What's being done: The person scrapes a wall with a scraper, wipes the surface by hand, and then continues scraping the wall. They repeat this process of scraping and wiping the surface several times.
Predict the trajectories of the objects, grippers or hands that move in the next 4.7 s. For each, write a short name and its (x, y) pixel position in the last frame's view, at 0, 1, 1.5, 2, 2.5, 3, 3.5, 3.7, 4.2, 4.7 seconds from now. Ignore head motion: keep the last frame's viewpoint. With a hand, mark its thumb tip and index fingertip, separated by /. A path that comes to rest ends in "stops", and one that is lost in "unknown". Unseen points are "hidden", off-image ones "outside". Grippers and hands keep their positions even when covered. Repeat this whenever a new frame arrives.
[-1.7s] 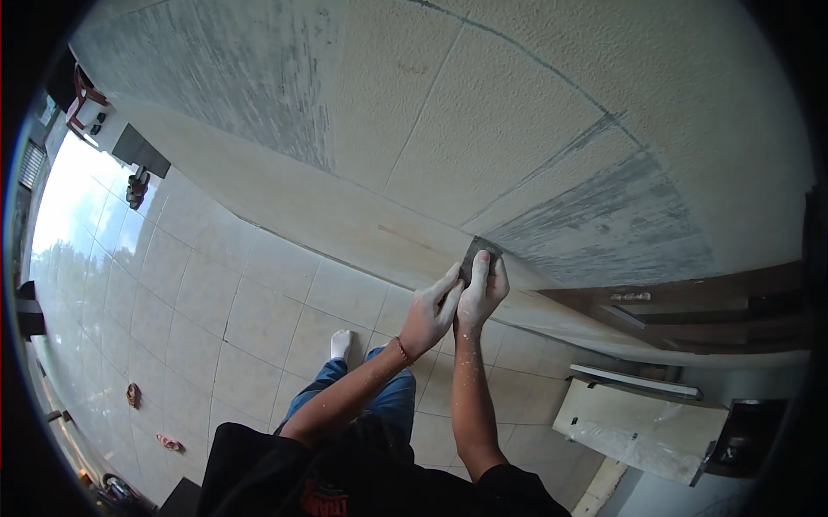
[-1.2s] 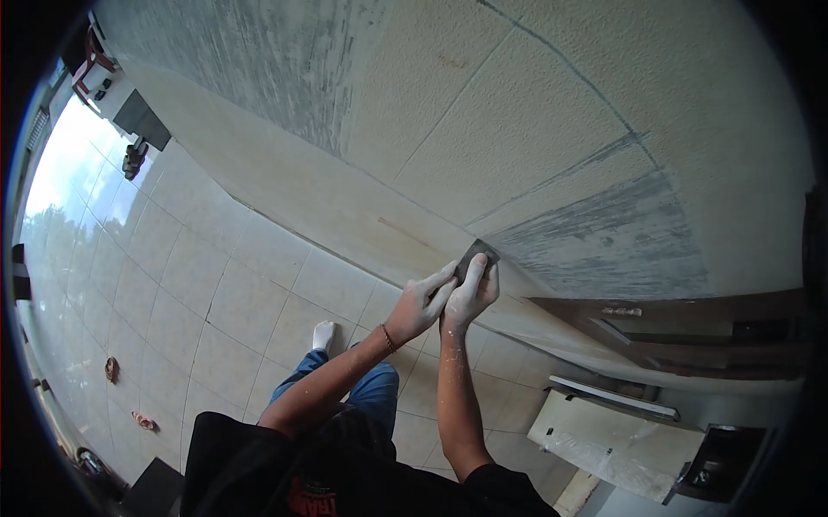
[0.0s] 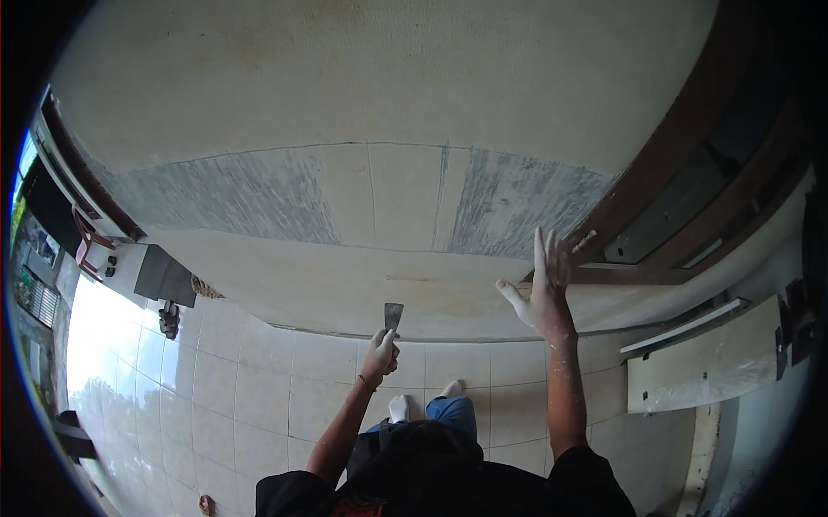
metal paint scraper: (392, 323) (404, 315) (450, 306) (468, 278) (463, 266) (448, 263) (442, 261) (455, 259) (456, 259) (447, 261)
left hand: (392, 331)/(398, 338) (411, 338)/(399, 303) (459, 309)/(434, 285) (482, 280)/(451, 265) (486, 271)/(452, 259) (471, 271)/(440, 257) (467, 272)/(436, 258) (472, 272)/(442, 256) (473, 270)/(448, 254) (460, 273)/(438, 255)
right hand: (503, 284)/(544, 232) (458, 359)/(457, 318) (447, 286)/(433, 298) (468, 266)/(458, 280) (467, 264)/(456, 270) (456, 268)/(443, 263) (453, 271)/(440, 257) (461, 266)/(447, 260) (463, 261)/(447, 260) (451, 258)/(435, 261)

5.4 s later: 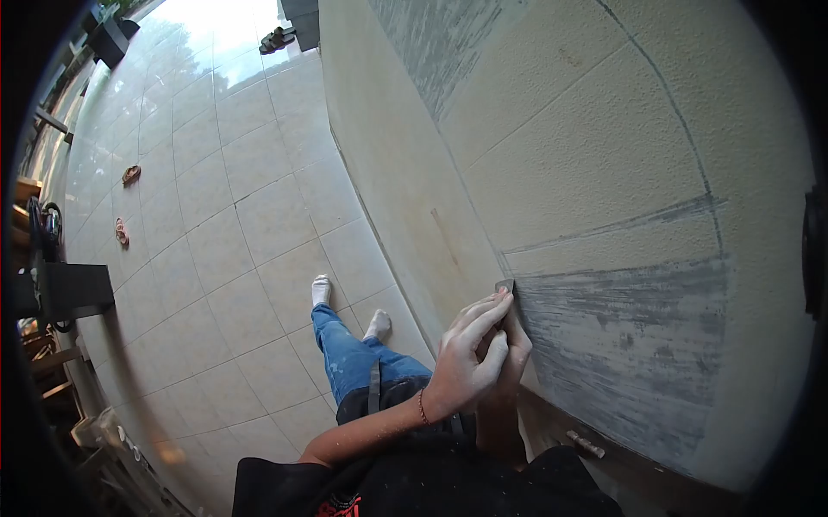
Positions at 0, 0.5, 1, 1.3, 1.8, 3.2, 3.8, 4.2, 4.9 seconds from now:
metal paint scraper: (503, 305) (487, 273) (496, 286) (495, 290) (486, 279) (469, 238) (455, 213) (455, 203) (418, 193)
left hand: (495, 331)/(504, 292) (483, 306)/(488, 265) (486, 314)/(492, 276) (488, 318)/(497, 279) (479, 308)/(490, 269) (451, 238)/(470, 211) (439, 216)/(459, 195) (438, 203)/(458, 183) (420, 166)/(441, 152)
right hand: (511, 302)/(490, 282) (503, 284)/(481, 265) (498, 278)/(478, 259) (505, 285)/(497, 282) (505, 268)/(495, 253) (474, 214)/(452, 195) (459, 179)/(435, 162) (457, 176)/(435, 162) (451, 159)/(424, 147)

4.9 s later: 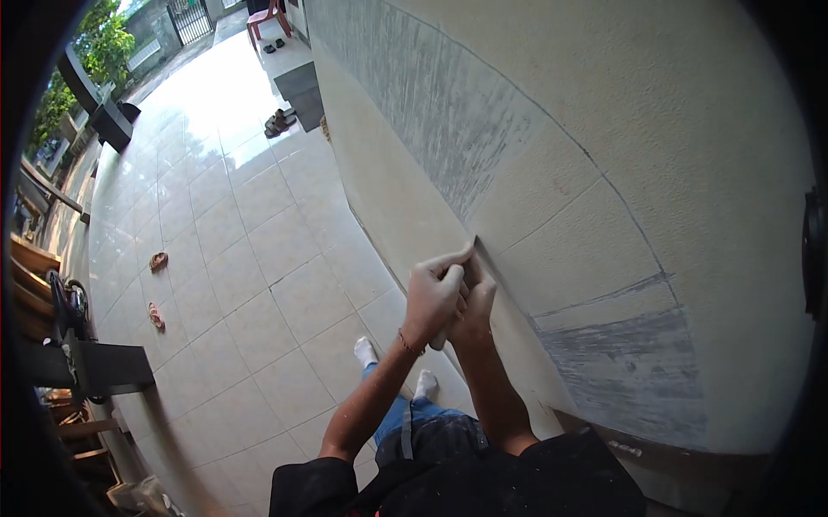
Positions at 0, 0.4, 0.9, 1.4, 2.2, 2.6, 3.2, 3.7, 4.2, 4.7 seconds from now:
metal paint scraper: (459, 287) (468, 324) (510, 420) (526, 402) (519, 353) (506, 337) (508, 339) (502, 334) (513, 346) (483, 304)
left hand: (458, 267)/(472, 250) (466, 289)/(472, 265) (515, 309)/(490, 277) (531, 393)/(514, 355) (525, 354)/(523, 320) (515, 340)/(515, 308) (515, 341)/(517, 311) (507, 333)/(507, 306) (517, 338)/(517, 315) (495, 287)/(491, 276)
right hand: (480, 252)/(458, 249) (489, 272)/(486, 295) (518, 397)/(519, 409) (539, 377)/(528, 384) (526, 332)/(508, 321) (519, 317)/(502, 313) (521, 314)/(509, 322) (516, 312)/(500, 317) (525, 313)/(509, 314) (499, 290)/(482, 292)

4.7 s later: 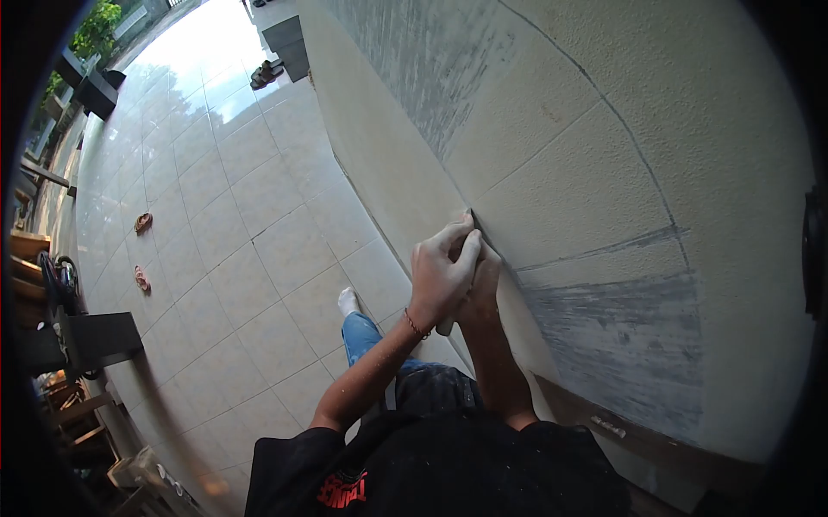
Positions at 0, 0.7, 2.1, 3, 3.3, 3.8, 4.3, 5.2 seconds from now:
metal paint scraper: (461, 253) (458, 336) (413, 364) (507, 307) (515, 309) (532, 311) (526, 310) (574, 314)
left hand: (473, 235)/(470, 223) (429, 215)/(389, 168) (432, 287)/(452, 273) (505, 297)/(498, 299) (513, 296)/(504, 300) (538, 298)/(529, 304) (532, 296)/(522, 300) (593, 297)/(578, 303)
right hand: (479, 240)/(460, 240) (457, 310)/(462, 329) (431, 356)/(420, 357) (519, 307)/(504, 314) (530, 310)/(514, 313) (549, 309)/(528, 323) (546, 309)/(527, 317) (601, 307)/(574, 327)

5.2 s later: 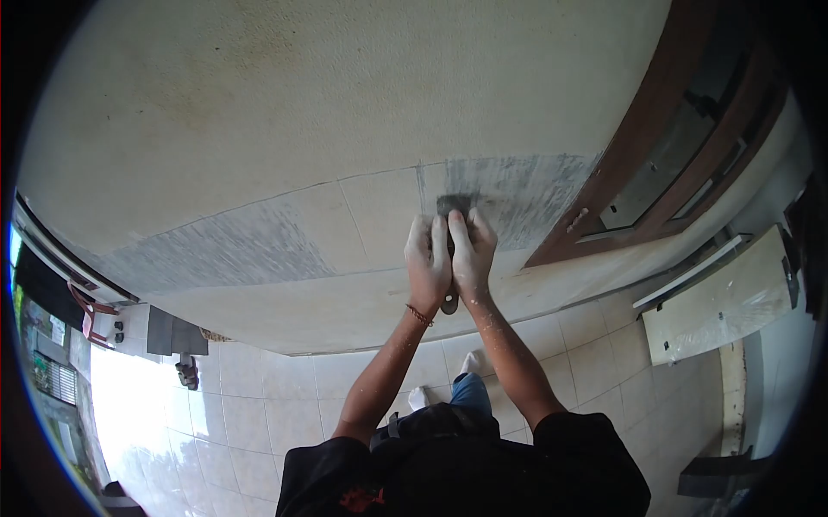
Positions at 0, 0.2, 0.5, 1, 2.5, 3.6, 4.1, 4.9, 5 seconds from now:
metal paint scraper: (450, 235) (447, 253) (448, 250) (447, 252) (442, 222) (439, 216) (441, 241) stops
left hand: (441, 222)/(445, 231) (439, 235)/(441, 243) (440, 233)/(441, 242) (440, 235)/(442, 245) (431, 203)/(433, 215) (430, 197)/(428, 213) (432, 223)/(432, 232) stops
right hand: (454, 216)/(460, 237) (452, 226)/(456, 247) (452, 226)/(456, 244) (454, 227)/(454, 243) (447, 197)/(449, 218) (444, 182)/(451, 211) (445, 215)/(449, 239) (442, 219)/(439, 233) (442, 214)/(439, 230)

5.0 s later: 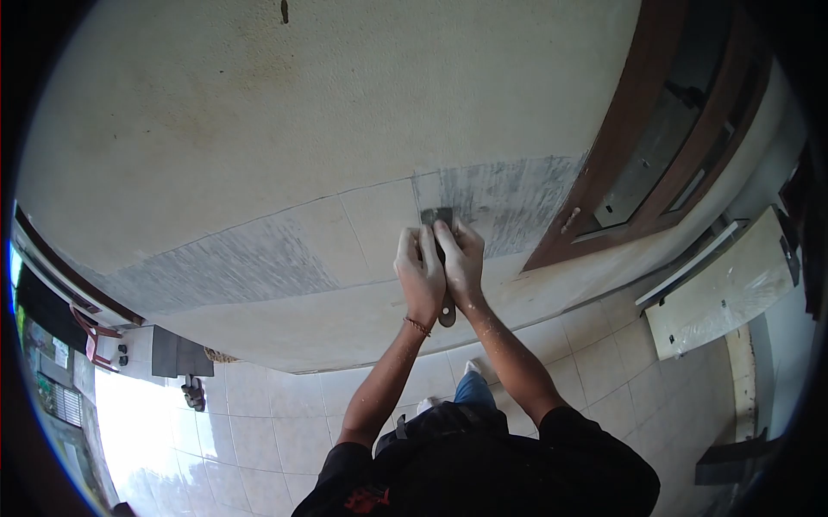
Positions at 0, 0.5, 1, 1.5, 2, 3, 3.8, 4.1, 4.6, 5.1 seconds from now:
metal paint scraper: (440, 251) (439, 225) (498, 377) (505, 389) (503, 374) (420, 369) (447, 297) (440, 287) (440, 285) (439, 258)
left hand: (427, 230)/(427, 243) (427, 203)/(431, 217) (424, 239)/(394, 218) (470, 261)/(436, 231) (469, 342)/(444, 320) (410, 352)/(417, 357) (448, 308)/(451, 316) (441, 304)/(450, 309) (440, 302)/(447, 307) (439, 281)/(447, 291)
right hand: (438, 222)/(437, 237) (438, 196)/(445, 220) (485, 362)/(488, 369) (498, 371)/(499, 382) (502, 365)/(500, 370) (510, 352)/(511, 342) (450, 277)/(447, 284) (442, 275)/(439, 283) (442, 270)/(439, 280) (442, 247)/(441, 261)

